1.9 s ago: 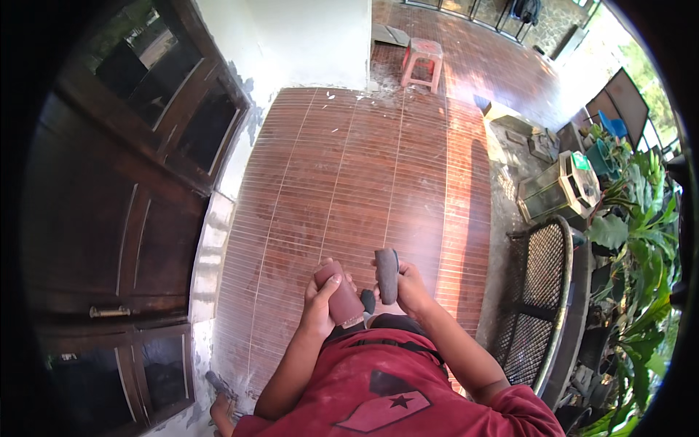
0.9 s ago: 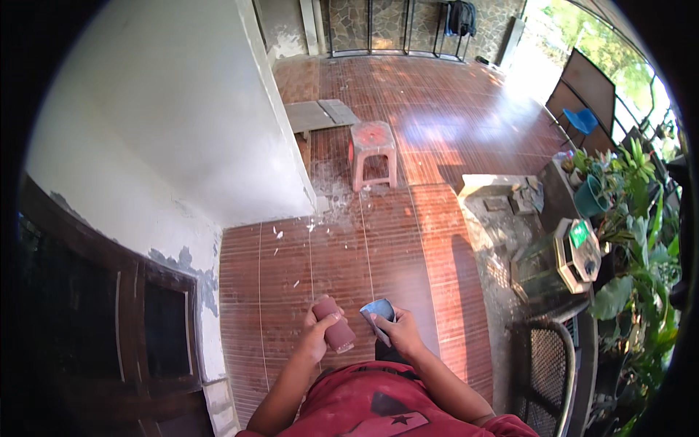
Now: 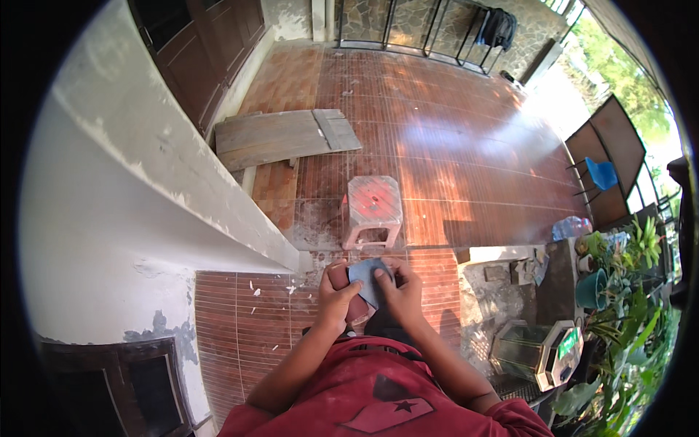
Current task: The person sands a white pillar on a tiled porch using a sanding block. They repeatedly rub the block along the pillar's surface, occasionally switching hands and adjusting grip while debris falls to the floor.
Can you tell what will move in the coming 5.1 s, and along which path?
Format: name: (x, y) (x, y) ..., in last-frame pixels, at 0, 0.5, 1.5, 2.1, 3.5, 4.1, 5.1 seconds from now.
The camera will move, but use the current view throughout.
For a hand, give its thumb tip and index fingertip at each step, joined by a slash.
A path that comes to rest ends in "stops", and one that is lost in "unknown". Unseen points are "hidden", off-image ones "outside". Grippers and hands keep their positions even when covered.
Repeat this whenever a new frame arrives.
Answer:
wooden sanding block with red-brown sandpaper: (349, 295) (322, 210) (287, 199) (270, 177) (367, 206) (346, 212) (309, 199)
gray-blue sandpaper sheet: (370, 280) (333, 190) (298, 158) (270, 154) (316, 189) (281, 189) (292, 191)
dusty red plastic stool: (372, 210) (372, 210) (372, 210) hidden (365, 223) (341, 223) hidden
left hand: (361, 283)/(345, 263) (323, 194)/(307, 195) (274, 180)/(270, 186) (254, 168)/(251, 174) (359, 198)/(362, 202) (341, 203)/(341, 205) (294, 196)/(289, 201)
right hand: (379, 271)/(382, 262) (343, 180)/(334, 173) (304, 151)/(302, 156) (266, 150)/(268, 156) (312, 189)/(314, 191) (275, 186)/(278, 188) (284, 180)/(284, 189)

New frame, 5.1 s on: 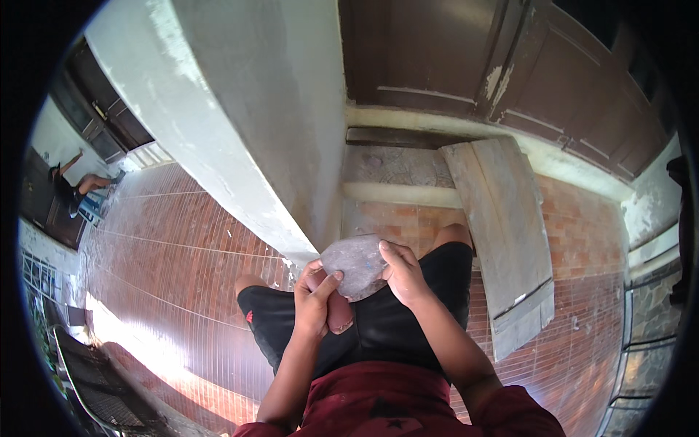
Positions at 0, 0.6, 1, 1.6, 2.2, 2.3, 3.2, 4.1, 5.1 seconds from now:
wooden sanding block with red-brown sandpaper: (332, 303) (311, 295) (310, 287) (303, 279) (325, 282) (324, 283) (326, 293) (326, 286) (318, 292)
gray-blue sandpaper sheet: (354, 265) (346, 275) (340, 268) (341, 264) (341, 268) (341, 269) (350, 283) (344, 260) (311, 184)
left hand: (338, 271)/(332, 260) (331, 286)/(325, 254) (329, 276)/(323, 254) (318, 272)/(308, 259) (343, 278)/(332, 262) (343, 279)/(331, 262) (342, 282)/(338, 268) (332, 266)/(327, 267) (309, 270)/(311, 274)
right hand: (380, 245)/(364, 247) (345, 274)/(342, 266) (345, 264)/(342, 267) (348, 261)/(353, 270) (343, 262)/(341, 273) (344, 266)/(344, 277) (353, 272)/(355, 283) (343, 261)/(343, 255) (312, 190)/(312, 183)

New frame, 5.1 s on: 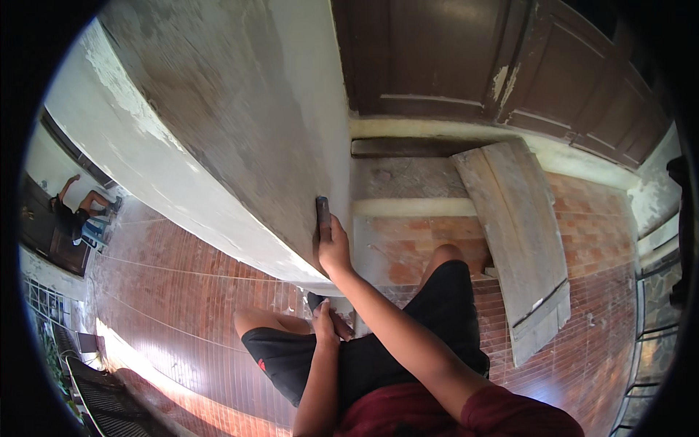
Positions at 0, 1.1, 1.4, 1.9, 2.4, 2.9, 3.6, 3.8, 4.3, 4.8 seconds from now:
wooden sanding block with red-brown sandpaper: (337, 322) (260, 353) (257, 351) (259, 343) (257, 344) (259, 344) (259, 343) (259, 343) (261, 343) (262, 354)
gray-blue sandpaper sheet: (323, 216) (324, 217) (322, 215) (329, 232) (334, 242) (338, 277) (328, 247) (328, 235) (330, 250) (328, 250)
left hand: (326, 301)/(328, 304) (241, 335)/(247, 324) (239, 337)/(245, 321) (243, 327)/(252, 312) (240, 329)/(249, 312) (239, 330)/(251, 312) (240, 327)/(250, 310) (241, 326)/(251, 310) (242, 327)/(252, 309) (242, 339)/(251, 323)
right hand: (324, 223)/(323, 215) (320, 235)/(323, 210) (321, 237)/(323, 210) (325, 251)/(327, 229) (329, 259)/(329, 238) (340, 292)/(337, 274) (329, 265)/(327, 245) (327, 254)/(329, 235) (331, 261)/(331, 246) (330, 260)/(329, 248)

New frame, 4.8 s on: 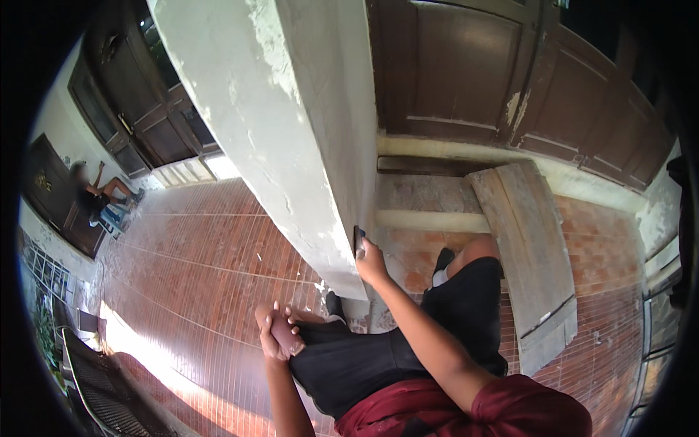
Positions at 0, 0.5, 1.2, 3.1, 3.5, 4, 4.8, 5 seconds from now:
wooden sanding block with red-brown sandpaper: (284, 333) (285, 339) (277, 357) (294, 345) (295, 344) (295, 348) (302, 339) (303, 339)
gray-blue sandpaper sheet: (358, 240) (358, 223) (353, 240) (362, 248) (357, 247) (360, 220) (362, 256) (357, 215)
left hand: (267, 316)/(277, 303) (264, 326)/(270, 315) (260, 347)/(278, 331) (280, 332)/(289, 318) (281, 335)/(291, 316) (280, 339)/(288, 318) (288, 329)/(298, 308) (290, 329)/(299, 309)
right hand: (359, 249)/(359, 239) (355, 238)/(354, 223) (357, 260)/(356, 243) (361, 264)/(362, 243) (360, 265)/(357, 247) (359, 233)/(357, 218) (362, 262)/(359, 254) (359, 231)/(356, 220)

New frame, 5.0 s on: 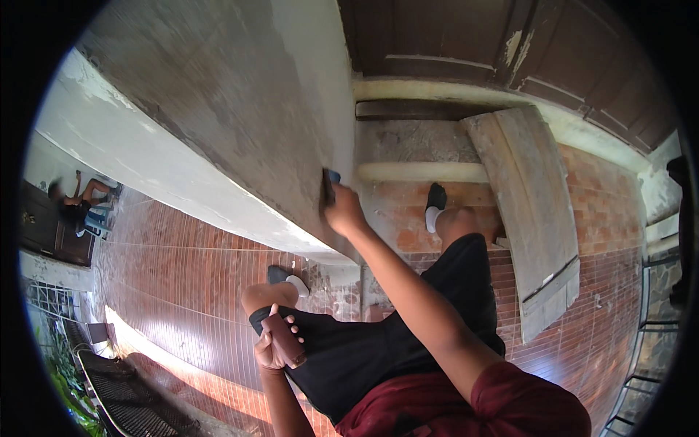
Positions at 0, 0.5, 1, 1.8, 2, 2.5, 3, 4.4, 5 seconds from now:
wooden sanding block with red-brown sandpaper: (284, 340) (280, 340) (280, 341) (279, 340) (282, 340) (280, 342) (280, 341) (280, 338) (301, 316)
gray-blue sandpaper sheet: (330, 184) (336, 221) (333, 198) (342, 236) (336, 234) (337, 228) (339, 229) (337, 229) (370, 271)
left hand: (267, 334)/(276, 304) (263, 335)/(272, 305) (263, 336)/(270, 306) (262, 334)/(269, 306) (264, 334)/(272, 306) (263, 335)/(270, 308) (263, 335)/(270, 307) (264, 330)/(272, 305) (289, 300)/(298, 298)
right hand: (333, 203)/(329, 189) (338, 230)/(333, 216) (340, 211)/(334, 201) (343, 250)/(338, 241) (342, 253)/(339, 249) (338, 242)/(335, 236) (339, 246)/(335, 239) (339, 245)/(332, 231) (368, 281)/(372, 279)

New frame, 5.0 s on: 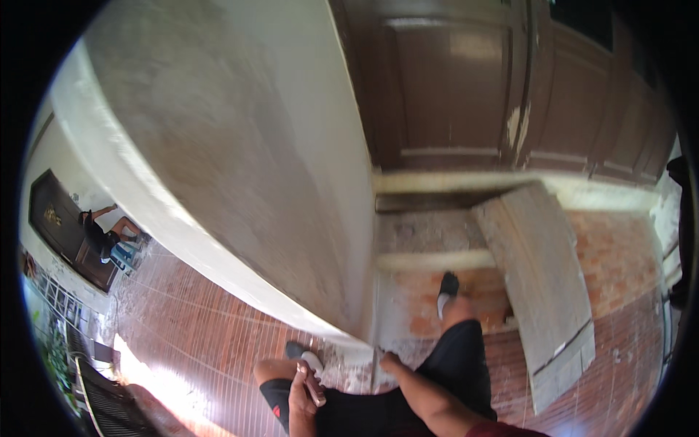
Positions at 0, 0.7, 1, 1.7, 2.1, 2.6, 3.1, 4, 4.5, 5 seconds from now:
wooden sanding block with red-brown sandpaper: (311, 385) hidden hidden (346, 374) (327, 383) (335, 391) (322, 387) (312, 386) stops
gray-blue sandpaper sheet: (381, 353) hidden hidden hidden (362, 374) (363, 362) (373, 339) (348, 293) stops
left hand: (302, 370)/(310, 370) (332, 367)/(337, 362) (338, 365)/(342, 360) (333, 362)/(336, 356) (317, 378)/(328, 365) (328, 388)/(332, 365) (314, 381)/(321, 368) (306, 376)/(308, 369) stops
right hand: (379, 361)/(382, 360) (370, 336)/(375, 336) (356, 323)/(361, 323) (365, 354)/(369, 356) (356, 374)/(365, 378) (357, 359)/(364, 362) (372, 342)/(374, 343) (350, 306)/(348, 289) stops

